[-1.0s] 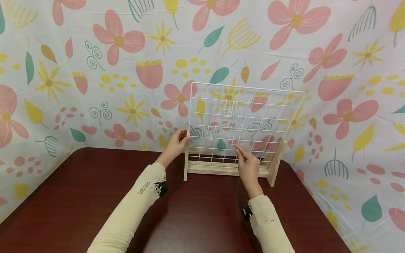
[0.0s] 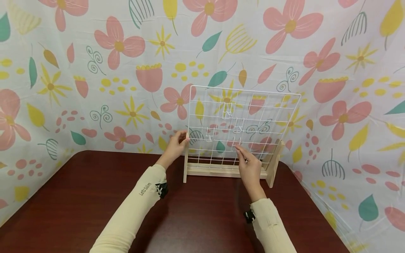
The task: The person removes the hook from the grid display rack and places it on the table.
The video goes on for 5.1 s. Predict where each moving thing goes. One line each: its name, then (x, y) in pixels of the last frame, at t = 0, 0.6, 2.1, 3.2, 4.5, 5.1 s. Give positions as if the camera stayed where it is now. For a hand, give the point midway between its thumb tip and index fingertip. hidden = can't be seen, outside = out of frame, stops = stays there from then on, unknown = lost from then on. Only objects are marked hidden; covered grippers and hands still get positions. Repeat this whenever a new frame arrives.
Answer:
white wire hook: (236, 143) (240, 146) (250, 153) (256, 159) (259, 163) (259, 166)
right hand: (243, 149) (247, 151) (258, 158) (264, 163) (269, 170) (270, 173)

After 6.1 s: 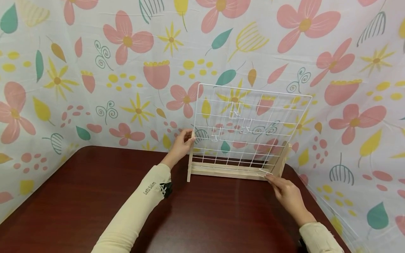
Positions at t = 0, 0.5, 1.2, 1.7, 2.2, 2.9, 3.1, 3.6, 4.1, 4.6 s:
white wire hook: (265, 174) (263, 176) (264, 180) (262, 184) (260, 184) (260, 186) stops
right hand: (275, 180) (275, 182) (274, 184) (271, 188) (269, 191) (268, 196) (266, 196) (267, 198) (267, 200) (265, 196)

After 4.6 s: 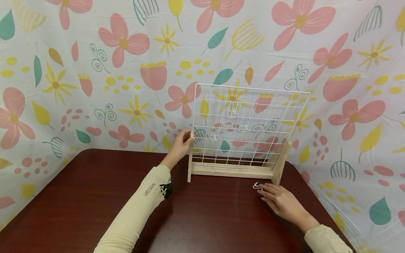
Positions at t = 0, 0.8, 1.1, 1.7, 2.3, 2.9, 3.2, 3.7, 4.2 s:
right hand: (265, 195) (259, 174) (259, 167) (259, 147) (257, 133) (254, 128) (253, 127) (253, 126) (254, 124)

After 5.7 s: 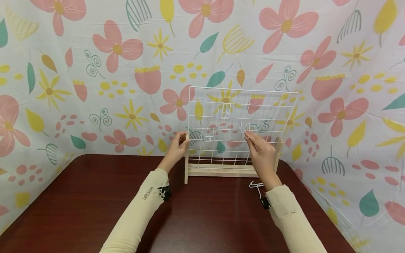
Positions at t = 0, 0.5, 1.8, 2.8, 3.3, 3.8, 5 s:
white wire hook: (245, 128) (245, 135) (247, 149) (245, 158) (244, 162) (243, 167) (240, 177)
right hand: (252, 134) (253, 140) (256, 156) (255, 165) (254, 169) (253, 176) (249, 184)

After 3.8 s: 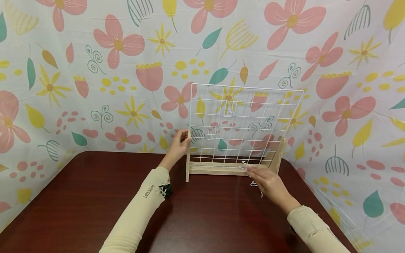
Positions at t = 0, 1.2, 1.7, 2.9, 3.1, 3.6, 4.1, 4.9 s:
white wire hook: (246, 167) (242, 176) (241, 180) (241, 183) stops
right hand: (256, 175) (251, 184) (249, 187) (247, 191) (247, 193) (247, 195) (247, 196) (244, 194)

